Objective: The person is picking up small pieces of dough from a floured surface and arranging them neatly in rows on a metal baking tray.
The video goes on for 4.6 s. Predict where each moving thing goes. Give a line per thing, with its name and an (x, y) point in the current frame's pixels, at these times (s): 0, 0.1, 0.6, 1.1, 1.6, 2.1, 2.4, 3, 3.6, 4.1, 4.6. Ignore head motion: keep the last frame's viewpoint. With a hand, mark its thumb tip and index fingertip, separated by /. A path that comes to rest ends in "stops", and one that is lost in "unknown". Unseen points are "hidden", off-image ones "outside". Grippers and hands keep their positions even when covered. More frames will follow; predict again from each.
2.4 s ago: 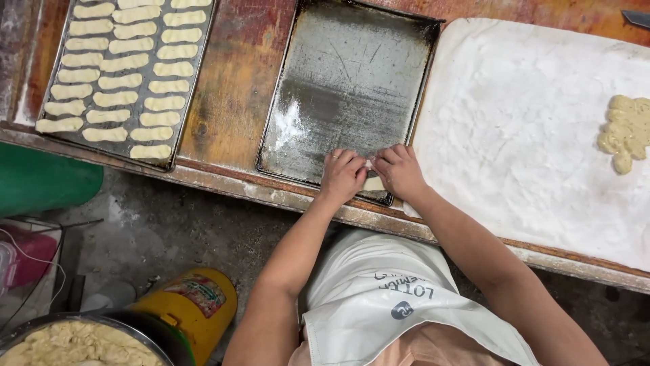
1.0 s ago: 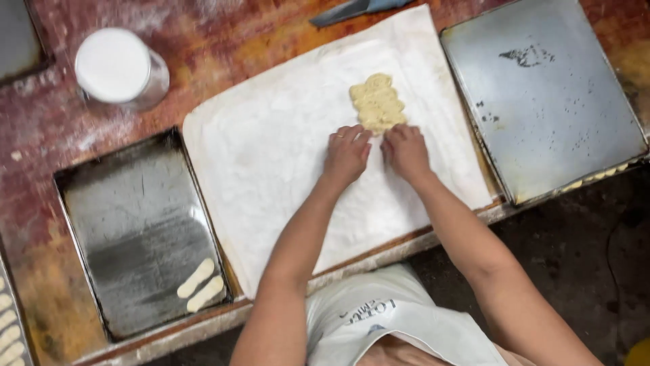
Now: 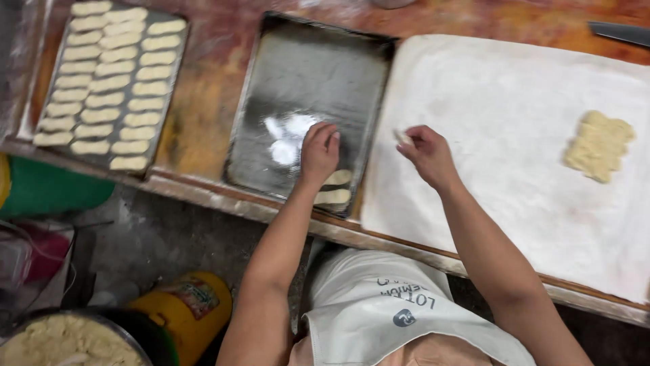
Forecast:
small dough strip: (403, 138) (347, 139) (340, 162) stops
small dough strip: hidden hidden hidden hidden hidden hidden (559, 162) (369, 136) (339, 148) stops
left hand: (336, 134)/(335, 128) (299, 142)/(299, 135) (337, 168)/(336, 159) (330, 167)/(331, 152) (340, 186)/(332, 160) (511, 165)/(515, 156) (563, 144)/(565, 146) (330, 131)/(327, 122) (337, 154)/(336, 144) (334, 156)/(331, 131) (338, 169)/(330, 145)
right hand: (399, 147)/(405, 137) (348, 143)/(349, 130) (342, 165)/(345, 157) (337, 170)/(344, 153) (336, 192)/(339, 162) (552, 168)/(558, 162) (543, 173)/(545, 172) (370, 144)/(369, 126) (341, 152)/(348, 148) (331, 167)/(337, 137) (333, 171)/(344, 145)

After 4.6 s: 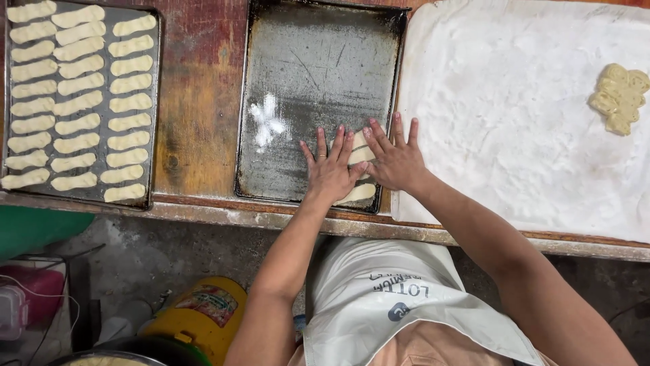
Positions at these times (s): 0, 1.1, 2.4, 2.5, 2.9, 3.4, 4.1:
small dough strip: hidden (567, 126) (367, 118) stops
small dough strip: hidden hidden hidden hidden hidden (625, 85) (396, 91)
left hand: (367, 161)/(351, 135) (589, 99)/(600, 95) (378, 139)/(363, 114) (374, 143)/(361, 114) (392, 130)/(376, 97) (593, 97)/(586, 96) (386, 97)/(385, 87)
right hand: (360, 163)/(365, 133) (569, 132)/(570, 133) (363, 145)/(367, 116) (368, 146)/(367, 115) (457, 126)/(469, 92) (603, 99)/(597, 86) (397, 93)/(397, 85)

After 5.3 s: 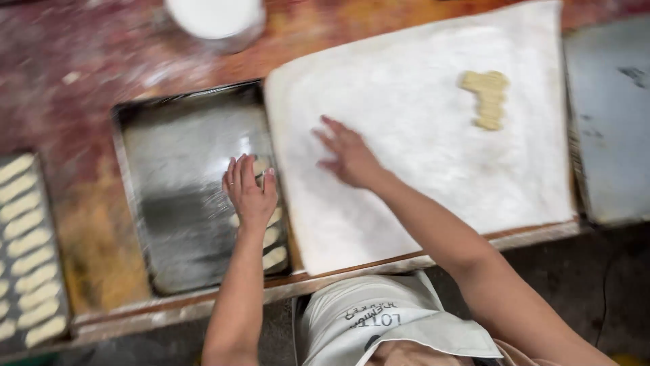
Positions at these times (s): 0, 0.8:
left hand: (271, 172)/(254, 158) (407, 124)/(408, 121)
right hand: (320, 162)/(315, 131) (472, 82)/(465, 77)

